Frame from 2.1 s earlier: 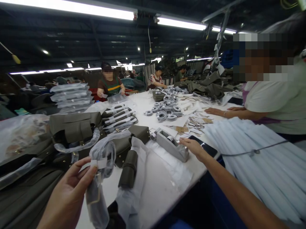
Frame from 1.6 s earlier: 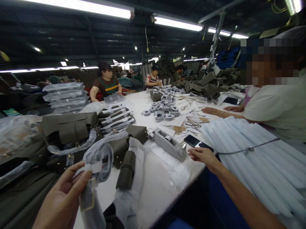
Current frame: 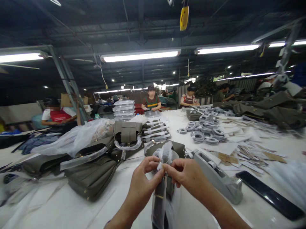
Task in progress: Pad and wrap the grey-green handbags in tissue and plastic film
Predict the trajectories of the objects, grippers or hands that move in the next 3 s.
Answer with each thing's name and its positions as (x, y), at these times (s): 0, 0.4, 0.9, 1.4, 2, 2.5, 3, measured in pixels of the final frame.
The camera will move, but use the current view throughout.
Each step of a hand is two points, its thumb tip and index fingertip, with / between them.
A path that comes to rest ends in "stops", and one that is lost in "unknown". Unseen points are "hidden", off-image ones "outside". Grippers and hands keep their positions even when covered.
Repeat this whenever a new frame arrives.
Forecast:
right hand: (163, 165)/(172, 179) (169, 167)/(174, 179) (172, 168)/(171, 177) (174, 173)/(172, 176) (172, 171)/(169, 160) (170, 167)/(172, 169) (171, 163)/(172, 158)

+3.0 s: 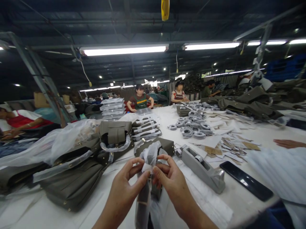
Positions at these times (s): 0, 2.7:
left hand: (148, 172)/(143, 163) (176, 181)/(170, 168)
right hand: (154, 166)/(157, 159) (210, 139)/(209, 142)

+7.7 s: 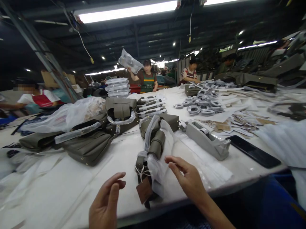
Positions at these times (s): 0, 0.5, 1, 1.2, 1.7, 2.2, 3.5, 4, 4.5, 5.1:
padded grey-green handbag: (153, 156) (152, 158) (169, 103) (173, 81) (172, 101) stops
brown hang tag: (144, 190) (128, 177) hidden hidden hidden hidden hidden hidden hidden hidden
grey-green handbag with gold clasp: (163, 124) (163, 124) (163, 124) (163, 124) (155, 123) (152, 162) (155, 167) hidden hidden (155, 177)
white tissue sheet: hidden hidden hidden hidden hidden hidden (53, 197) (47, 201) (39, 197) (136, 155)
left hand: (127, 188)/(124, 177) (143, 170)/(138, 172) (146, 119)/(145, 115) (147, 127)/(148, 125) (138, 125)/(139, 126) (120, 158)/(124, 154) (158, 202)/(156, 174) unknown
right hand: (169, 165)/(165, 160) (173, 161)/(165, 163) (173, 98)/(173, 99) (167, 85)/(168, 88) (164, 109)/(165, 114) (171, 147)/(171, 139) (128, 172)/(124, 177) (67, 188)/(73, 170) (69, 176)/(71, 168) (165, 160)/(155, 158)

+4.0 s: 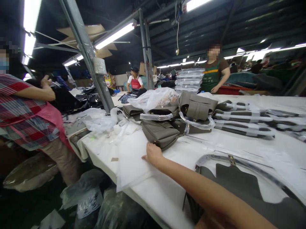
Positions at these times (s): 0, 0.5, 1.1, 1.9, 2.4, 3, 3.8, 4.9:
grey-green handbag with gold clasp: hidden hidden outside (241, 216) stops
white tissue sheet: (134, 159) (135, 156) (263, 207) (264, 225) (290, 227) outside (267, 223) (246, 190)
right hand: (142, 157)/(147, 145) (148, 151)/(149, 145) outside outside outside outside/(260, 223) outside/(258, 228) (284, 228)/(262, 198)

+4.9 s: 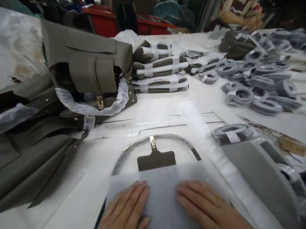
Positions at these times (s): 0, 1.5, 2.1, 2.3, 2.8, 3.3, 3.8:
grey-green handbag with gold clasp: (160, 194) (160, 194) (160, 194) (160, 194) (160, 194) (160, 194) (166, 215)
white tissue sheet: (163, 196) (164, 215) (164, 215) (165, 215) (172, 225) (177, 215) (176, 200)
right hand: (191, 222)/(176, 199) (183, 193)/(182, 186) (184, 194)/(187, 195) (178, 189)/(185, 190) (177, 189)/(184, 188) (177, 188)/(179, 179) (161, 200)/(148, 182)

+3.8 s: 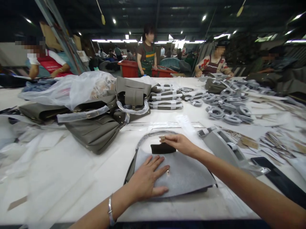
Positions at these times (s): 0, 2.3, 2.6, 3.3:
grey-green handbag with gold clasp: (167, 169) (163, 164) stops
white tissue sheet: (175, 173) (166, 170) stops
white foam pad: hidden hidden (215, 114) (160, 174)
right hand: (165, 141)/(159, 139) (221, 132)/(222, 125) (226, 132)/(224, 115) (185, 187)/(169, 175)

